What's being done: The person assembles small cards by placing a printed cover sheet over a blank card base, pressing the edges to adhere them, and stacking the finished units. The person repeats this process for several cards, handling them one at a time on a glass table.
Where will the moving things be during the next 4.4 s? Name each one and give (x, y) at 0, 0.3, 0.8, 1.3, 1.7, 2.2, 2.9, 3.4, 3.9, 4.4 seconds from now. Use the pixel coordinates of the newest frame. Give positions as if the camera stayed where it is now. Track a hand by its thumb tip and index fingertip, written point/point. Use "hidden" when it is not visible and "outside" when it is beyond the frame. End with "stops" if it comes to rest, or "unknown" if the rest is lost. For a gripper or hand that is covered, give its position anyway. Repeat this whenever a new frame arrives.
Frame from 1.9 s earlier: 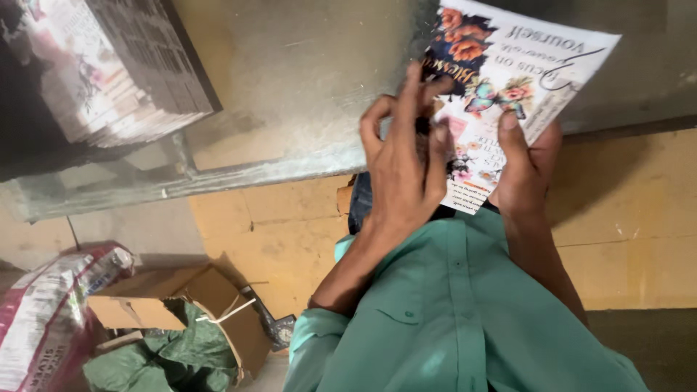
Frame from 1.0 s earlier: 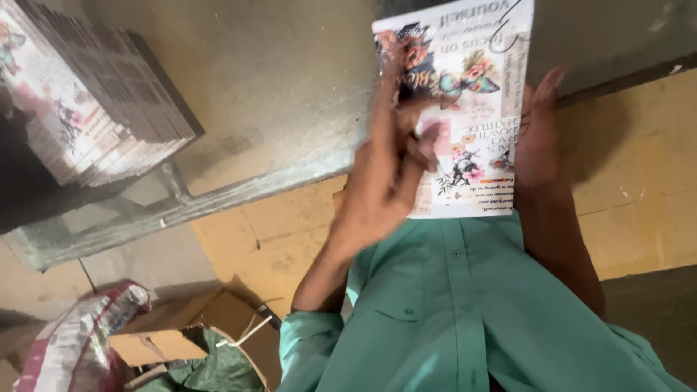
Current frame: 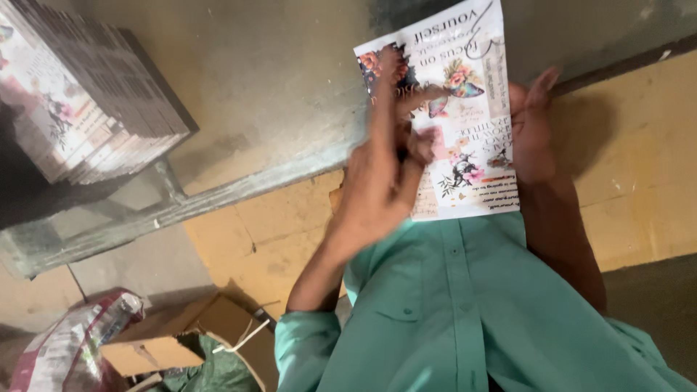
floral butterfly printed card: (449, 118) (446, 122) (444, 130) (441, 140) (440, 135) (440, 134) (439, 129) (436, 129) (442, 135) (413, 100)
left hand: (413, 157)/(393, 65) (417, 156)/(394, 67) (443, 156)/(419, 56) (443, 146)/(418, 45) (442, 146)/(415, 45) (445, 146)/(421, 46) (447, 143)/(420, 44) (443, 140)/(426, 47) (415, 122)/(471, 55) (450, 126)/(426, 47)
right hand: (554, 78)/(472, 90) (548, 94)/(470, 88) (544, 96)/(462, 97) (545, 93)/(448, 92) (552, 98)/(446, 88) (529, 103)/(445, 89) (555, 104)/(444, 92) (454, 138)/(441, 104) (461, 143)/(447, 108) (454, 45)/(445, 30)

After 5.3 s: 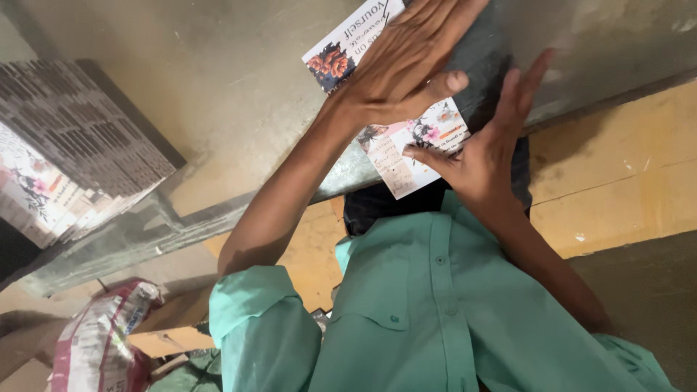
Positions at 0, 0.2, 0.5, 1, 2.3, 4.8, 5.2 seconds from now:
floral butterfly printed card: (392, 89) (391, 93) (391, 92) (391, 103) (389, 95) (397, 77) (377, 67)
left hand: (462, 83)/outside (465, 96)/(485, 0) (468, 107)/(495, 9) (453, 54)/outside (434, 70)/outside (324, 55)/(315, 15) (342, 91)/(336, 75)

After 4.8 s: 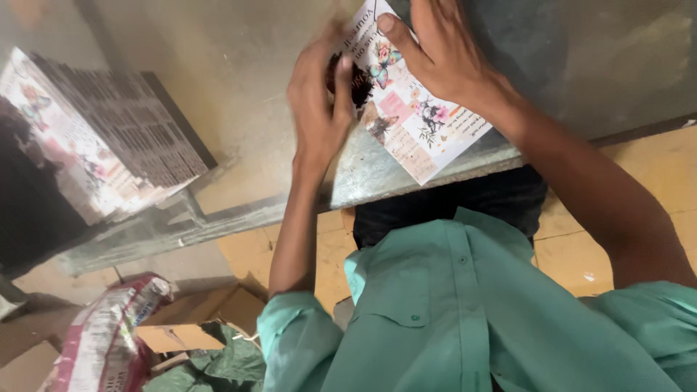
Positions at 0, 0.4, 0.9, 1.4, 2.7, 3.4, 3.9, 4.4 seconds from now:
floral butterfly printed card: (407, 93) (390, 83) (396, 78) (395, 101) (369, 100) stops
left hand: (344, 71)/(337, 36) (357, 104)/(353, 89) (358, 105)/(357, 86) (365, 102)/(363, 82) (431, 209)/(420, 127) (427, 204)/(417, 126) (425, 205)/(416, 128) (426, 212)/(419, 133)

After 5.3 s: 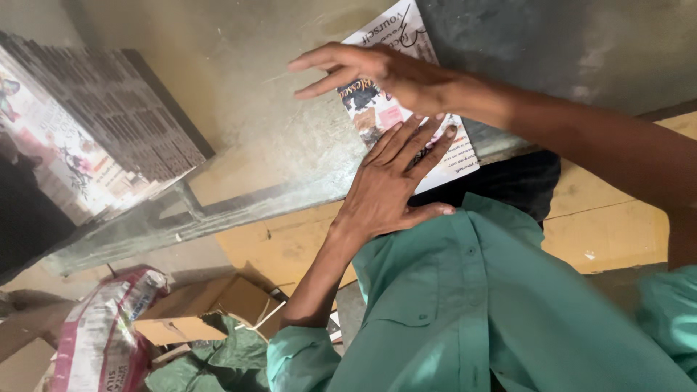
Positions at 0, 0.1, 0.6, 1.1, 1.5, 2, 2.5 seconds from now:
floral butterfly printed card: (403, 100) (404, 99) (406, 106) (401, 93) (403, 88) (404, 89) (411, 64)
left hand: (455, 211)/(450, 133) (456, 211)/(450, 133) (454, 210)/(450, 135) (465, 201)/(458, 124) (468, 199)/(460, 122) (468, 197)/(461, 119) (376, 116)/(382, 122)
right hand: (380, 73)/(296, 59) (360, 87)/(285, 69) (283, 95)/(231, 38) (419, 74)/outside (413, 68)/outside (421, 31)/outside outside

